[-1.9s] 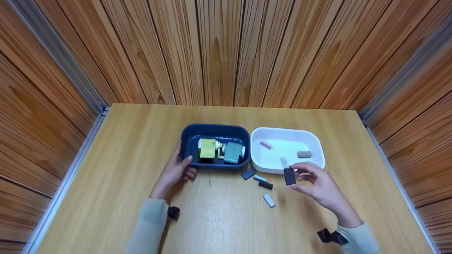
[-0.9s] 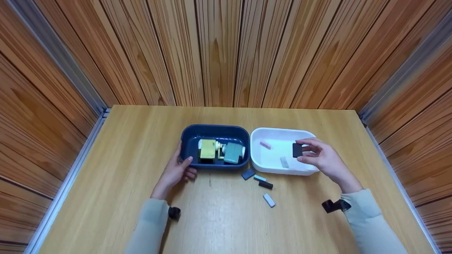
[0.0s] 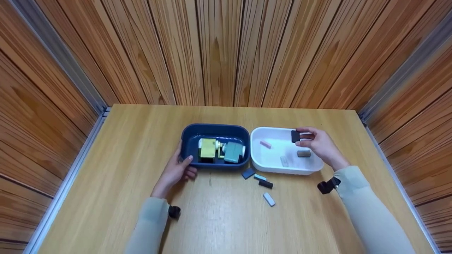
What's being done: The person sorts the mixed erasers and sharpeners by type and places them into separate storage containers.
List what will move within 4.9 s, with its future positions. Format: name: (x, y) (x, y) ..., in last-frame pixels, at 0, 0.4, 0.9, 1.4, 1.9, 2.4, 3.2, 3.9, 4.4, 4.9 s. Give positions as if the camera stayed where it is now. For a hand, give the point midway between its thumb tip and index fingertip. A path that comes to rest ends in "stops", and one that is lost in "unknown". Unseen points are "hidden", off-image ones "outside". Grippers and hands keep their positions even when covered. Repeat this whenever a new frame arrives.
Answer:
black eraser: (295, 136) (295, 135) (296, 137) (285, 151) stops
right hand: (300, 137) (300, 136) (300, 136) (302, 136) (305, 137) (308, 138) (305, 147) (300, 165) (289, 179) (277, 193)

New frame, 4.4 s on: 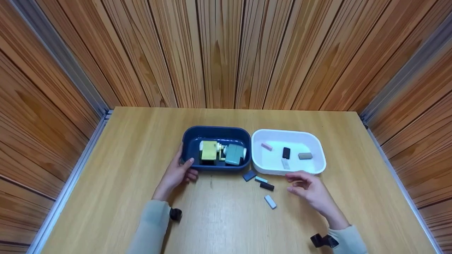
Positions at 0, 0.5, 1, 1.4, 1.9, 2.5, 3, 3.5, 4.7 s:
white eraser: (270, 202) (270, 202) (270, 202) (268, 201) (270, 203) (270, 204) (270, 205) (271, 205) (280, 194)
right hand: (290, 182) (279, 195) (274, 200) (271, 200) (271, 204) (271, 205) (271, 206) (271, 205) (281, 194)

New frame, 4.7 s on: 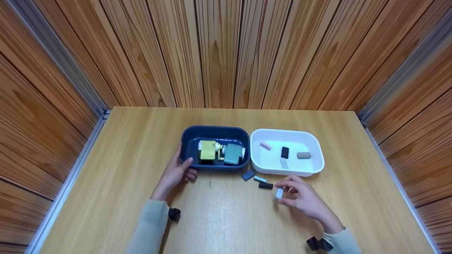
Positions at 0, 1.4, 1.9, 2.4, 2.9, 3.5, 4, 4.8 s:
white eraser: (279, 193) (287, 171) (287, 162) (283, 157) (278, 151) (278, 146) (278, 144) (263, 156)
right hand: (279, 194) (288, 172) (288, 164) (284, 158) (280, 152) (279, 146) stops

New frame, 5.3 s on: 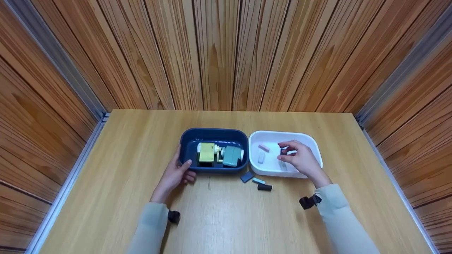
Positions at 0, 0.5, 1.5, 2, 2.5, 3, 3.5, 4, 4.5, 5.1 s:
right hand: (281, 152) (282, 157) (283, 175) (279, 183) (276, 185) (272, 188) stops

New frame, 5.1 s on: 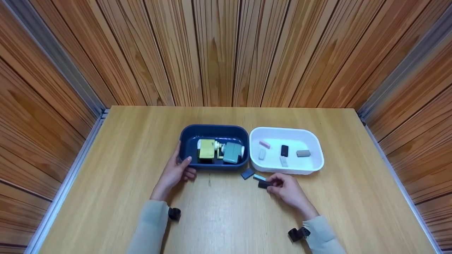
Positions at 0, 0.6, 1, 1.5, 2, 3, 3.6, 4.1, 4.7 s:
black eraser: (265, 184) (268, 180) (271, 178) (275, 175) (280, 171) (292, 159) (291, 148) (284, 139) (282, 135)
right hand: (271, 186) (274, 182) (278, 179) (281, 176) (286, 172) (298, 159) (297, 147) (292, 139) (291, 133)

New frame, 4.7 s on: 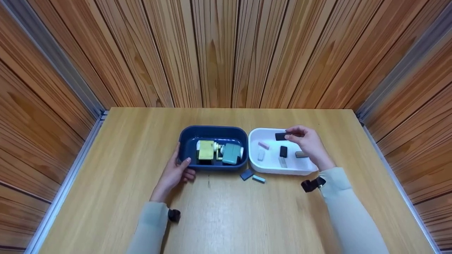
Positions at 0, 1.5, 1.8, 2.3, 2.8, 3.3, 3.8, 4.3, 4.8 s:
black eraser: (281, 136) (267, 163) stops
right hand: (290, 134) (288, 137) (288, 138) (290, 141) (290, 149) (287, 165) (279, 177) (274, 183) (269, 182)

